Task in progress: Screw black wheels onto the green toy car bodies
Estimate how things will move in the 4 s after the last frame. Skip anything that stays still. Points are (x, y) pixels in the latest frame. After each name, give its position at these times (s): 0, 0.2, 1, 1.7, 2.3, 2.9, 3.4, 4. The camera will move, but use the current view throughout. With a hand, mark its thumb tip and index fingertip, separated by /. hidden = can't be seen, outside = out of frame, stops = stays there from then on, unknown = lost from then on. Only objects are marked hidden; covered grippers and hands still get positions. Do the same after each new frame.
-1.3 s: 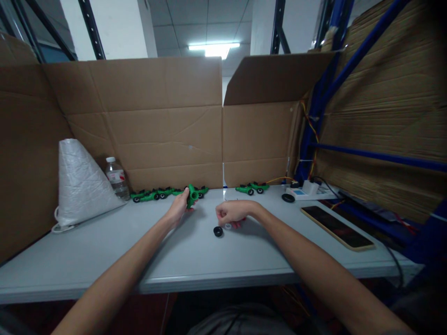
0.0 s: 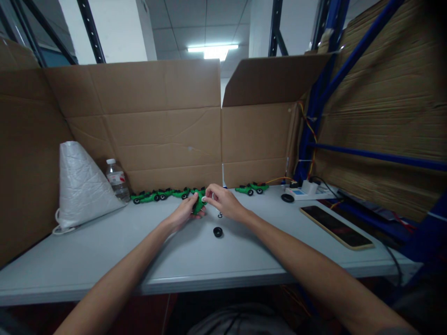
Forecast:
right hand: (205, 199)/(209, 199) (205, 200)/(208, 200) (202, 205)/(207, 202) (202, 206)/(209, 210) (201, 207)/(208, 209) (205, 201)/(203, 196) (204, 200)/(200, 195) (209, 198)/(202, 197)

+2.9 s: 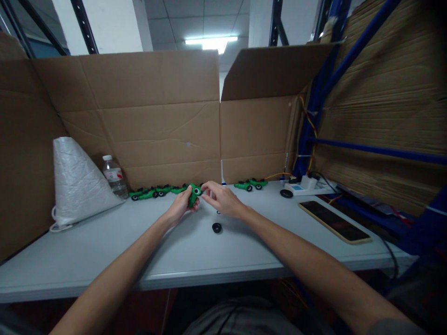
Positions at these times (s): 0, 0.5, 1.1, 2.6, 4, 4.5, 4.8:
left hand: (194, 186)/(198, 197) (198, 189)/(199, 194) stops

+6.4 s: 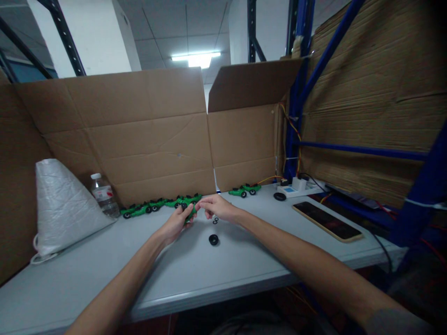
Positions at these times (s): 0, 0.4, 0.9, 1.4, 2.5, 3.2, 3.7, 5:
left hand: (195, 203)/(195, 212) (195, 203)/(195, 211) (195, 203)/(195, 211) (194, 203)/(193, 212) (196, 203)/(195, 210) (193, 202)/(191, 211) (193, 205)/(191, 212) (187, 197)/(194, 210)
right hand: (200, 205)/(196, 210) (201, 202)/(197, 209) (201, 201)/(199, 205) (200, 203)/(195, 209) (202, 201)/(199, 206) (198, 208)/(197, 202) (199, 215)/(197, 205) (216, 213)/(211, 215)

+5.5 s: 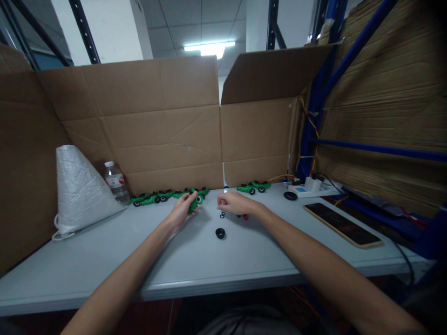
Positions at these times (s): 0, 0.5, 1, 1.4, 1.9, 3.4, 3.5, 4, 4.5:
black toy wheel: (220, 233) (218, 231) (209, 196) (205, 197) stops
right hand: (219, 208)/(220, 207) (215, 237)/(217, 231) (210, 202)/(209, 195) (209, 203)/(207, 195) (208, 204)/(204, 195) (206, 207)/(206, 201) stops

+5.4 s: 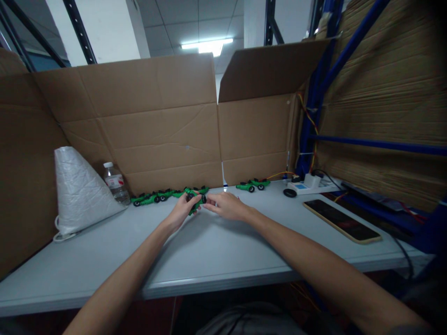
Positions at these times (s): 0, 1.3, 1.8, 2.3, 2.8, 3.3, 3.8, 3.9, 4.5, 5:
right hand: (205, 207)/(210, 207) (207, 202)/(208, 202) (207, 204)/(206, 197) (207, 205)/(204, 197) (206, 209)/(208, 205) stops

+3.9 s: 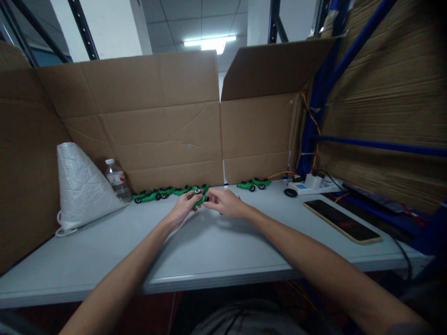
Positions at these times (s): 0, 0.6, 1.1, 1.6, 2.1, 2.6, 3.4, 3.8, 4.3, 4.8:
black toy wheel: (207, 198) (207, 197) (207, 196) (207, 195) (207, 195) (207, 197) (205, 197) (205, 196) (200, 196) (196, 203)
left hand: (204, 195)/(205, 194) (204, 195)/(205, 192) (203, 195)/(205, 191) (203, 192)/(204, 192) (204, 193)/(204, 191) (205, 195)/(204, 189) (206, 194)/(202, 192) (205, 193)/(199, 196) (198, 189)/(198, 188) (199, 187)/(203, 189)
right hand: (205, 205)/(211, 204) (204, 204)/(210, 203) (204, 203)/(211, 203) (206, 202)/(209, 197) (206, 201)/(209, 201) (208, 196)/(209, 203) (206, 200)/(208, 202) (205, 201)/(210, 201) (210, 199)/(210, 199) (218, 202)/(218, 203)

